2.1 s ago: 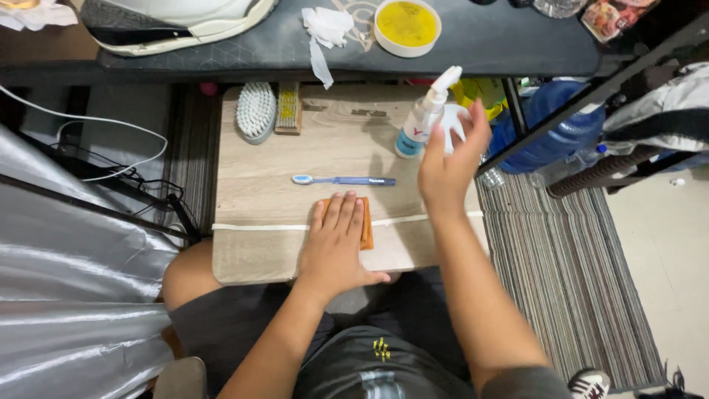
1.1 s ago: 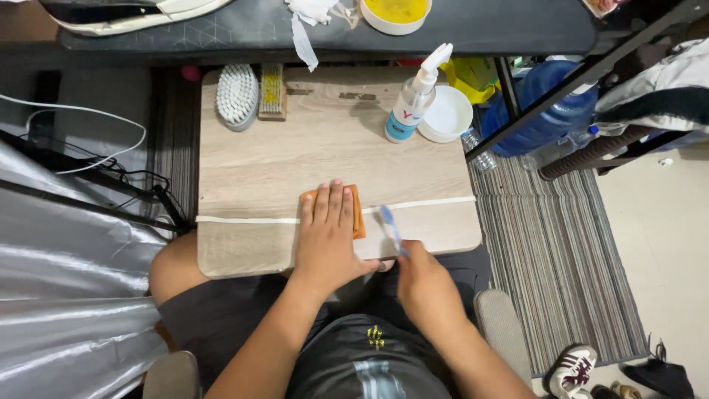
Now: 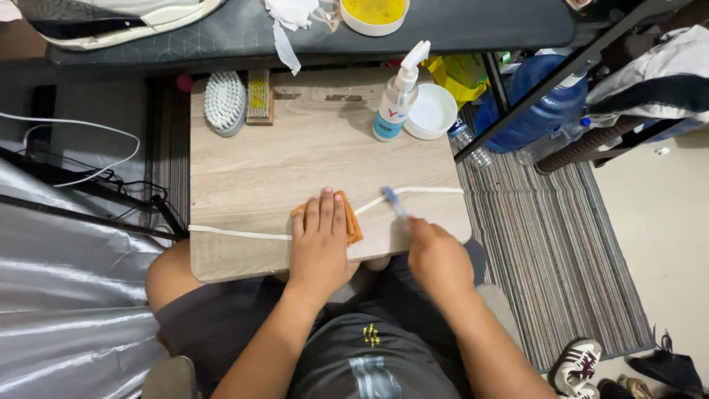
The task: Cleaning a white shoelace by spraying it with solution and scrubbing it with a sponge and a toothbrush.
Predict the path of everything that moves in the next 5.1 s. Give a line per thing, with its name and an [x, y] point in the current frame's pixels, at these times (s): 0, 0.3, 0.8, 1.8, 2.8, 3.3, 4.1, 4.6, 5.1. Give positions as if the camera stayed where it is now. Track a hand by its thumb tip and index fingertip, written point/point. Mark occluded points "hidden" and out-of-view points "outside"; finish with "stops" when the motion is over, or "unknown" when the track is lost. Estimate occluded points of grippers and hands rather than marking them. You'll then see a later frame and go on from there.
blue toothbrush: [402, 214] [391, 218] [386, 220] [380, 223] [383, 177] [353, 153] [360, 159] stops
spray bottle with blue label: [395, 104] [395, 104] [395, 104] [395, 104] [395, 104] [395, 104] [410, 95] [434, 272] [422, 263]
right hand: [415, 234]/[413, 226] [407, 239]/[403, 233] [401, 238]/[397, 234] [392, 237]/[388, 233] [404, 193]/[391, 177] [369, 165]/[361, 158] [392, 95]/[444, 43] [400, 227]/[384, 219] [389, 220]/[375, 220]

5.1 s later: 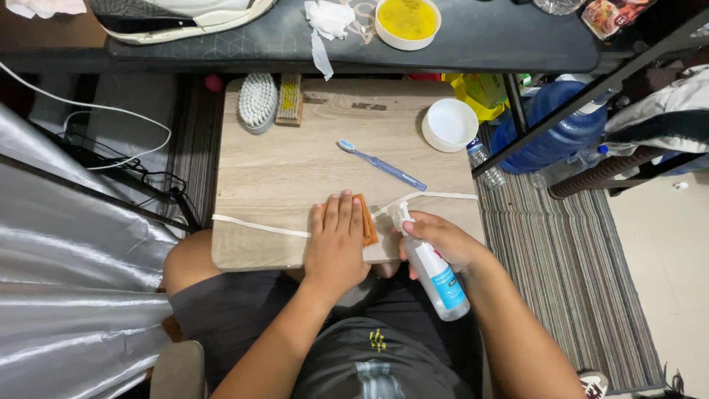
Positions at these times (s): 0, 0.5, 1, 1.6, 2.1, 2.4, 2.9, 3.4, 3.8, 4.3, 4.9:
blue toothbrush: [382, 165] [382, 165] [382, 165] [382, 165] [380, 164] [399, 157] [398, 237] [414, 227] [422, 220] [422, 220] [427, 215]
spray bottle with blue label: [434, 272] [447, 269] [450, 241] [409, 111] stops
right hand: [405, 226]/[391, 225] [417, 220]/[403, 218] [430, 198]/[422, 184] [403, 93]/[435, 65] [391, 174]/[395, 156] [409, 172]/[407, 159] [411, 251]/[414, 250] [425, 242]/[432, 249] [431, 237]/[442, 244] [431, 235]/[441, 244] [435, 229]/[446, 239]

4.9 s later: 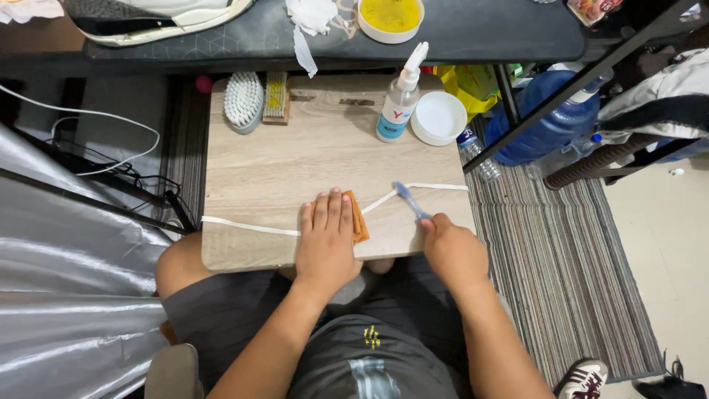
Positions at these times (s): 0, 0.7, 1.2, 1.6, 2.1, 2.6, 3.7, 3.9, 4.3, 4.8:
blue toothbrush: [417, 208] [406, 216] [418, 207] [407, 214] [399, 221] [388, 226] [408, 209] [424, 196] [417, 201] [397, 217]
right hand: [426, 223]/[438, 232] [416, 229]/[427, 238] [428, 221]/[439, 231] [418, 226]/[429, 234] [409, 232]/[420, 242] [398, 238]/[409, 245] [422, 218]/[434, 228] [438, 207]/[450, 218] [433, 211]/[443, 221] [412, 226]/[424, 234]

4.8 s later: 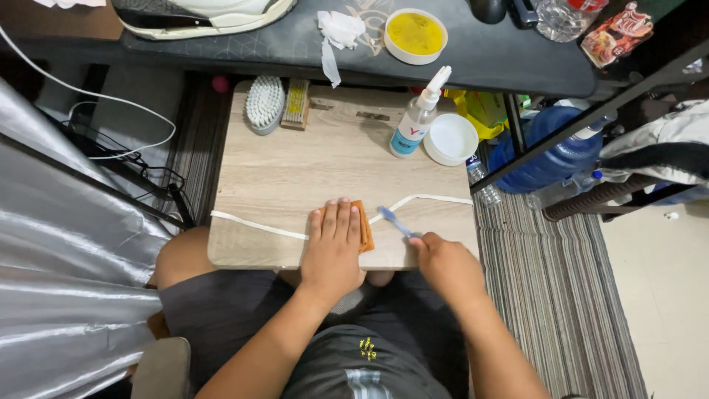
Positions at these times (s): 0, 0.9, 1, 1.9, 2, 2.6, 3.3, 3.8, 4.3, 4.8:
blue toothbrush: [404, 231] [424, 215] [405, 229] [418, 221] [427, 215] [426, 215] [421, 221] [426, 216] [414, 221] [402, 230]
right hand: [417, 241]/[427, 250] [434, 230]/[446, 242] [416, 242]/[428, 252] [426, 233]/[438, 245] [436, 227]/[446, 240] [435, 228]/[444, 240] [430, 237]/[440, 247] [434, 228]/[445, 242] [426, 234]/[436, 246] [413, 242]/[424, 254]

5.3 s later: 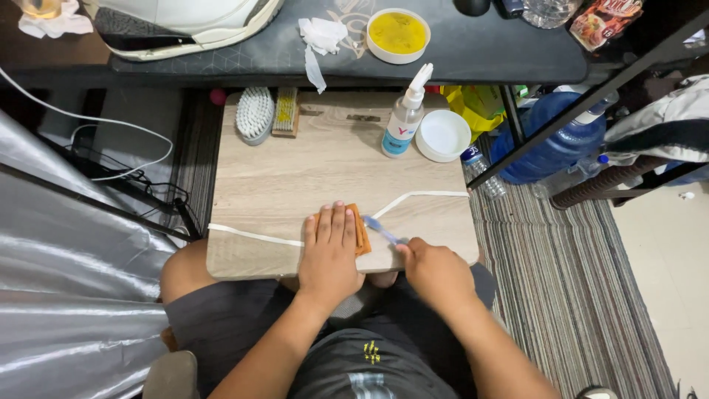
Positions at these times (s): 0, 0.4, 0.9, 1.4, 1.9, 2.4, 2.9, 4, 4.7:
blue toothbrush: [391, 237] [411, 219] [422, 209] [423, 207] [412, 216] [399, 226] [390, 235] stops
right hand: [402, 246]/[414, 257] [423, 233]/[434, 244] [430, 222]/[441, 234] [431, 219]/[444, 233] [422, 225]/[432, 241] [410, 237]/[421, 247] [402, 248]/[415, 256] [397, 252]/[411, 265] [401, 246]/[413, 258]

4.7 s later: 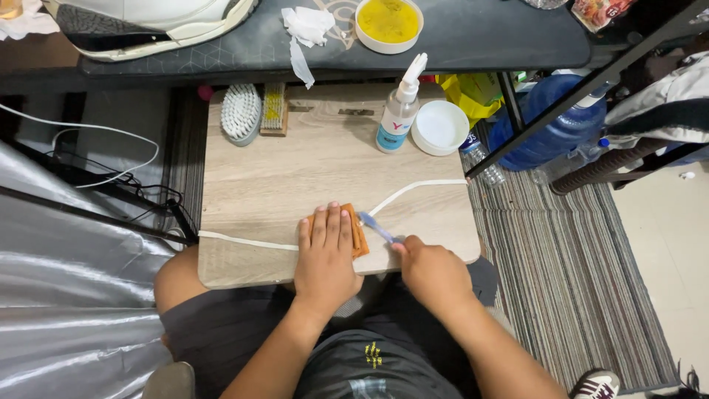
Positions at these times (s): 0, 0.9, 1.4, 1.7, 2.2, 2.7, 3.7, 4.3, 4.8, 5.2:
blue toothbrush: [385, 235] [423, 202] [408, 213] [399, 227] [410, 214] [399, 210] [411, 215] [420, 211] stops
right hand: [400, 245]/[412, 257] [431, 215]/[444, 228] [419, 226]/[433, 238] [413, 238]/[426, 252] [422, 227]/[435, 240] [410, 222]/[423, 235] [427, 222]/[434, 234] [436, 218]/[442, 231] stops

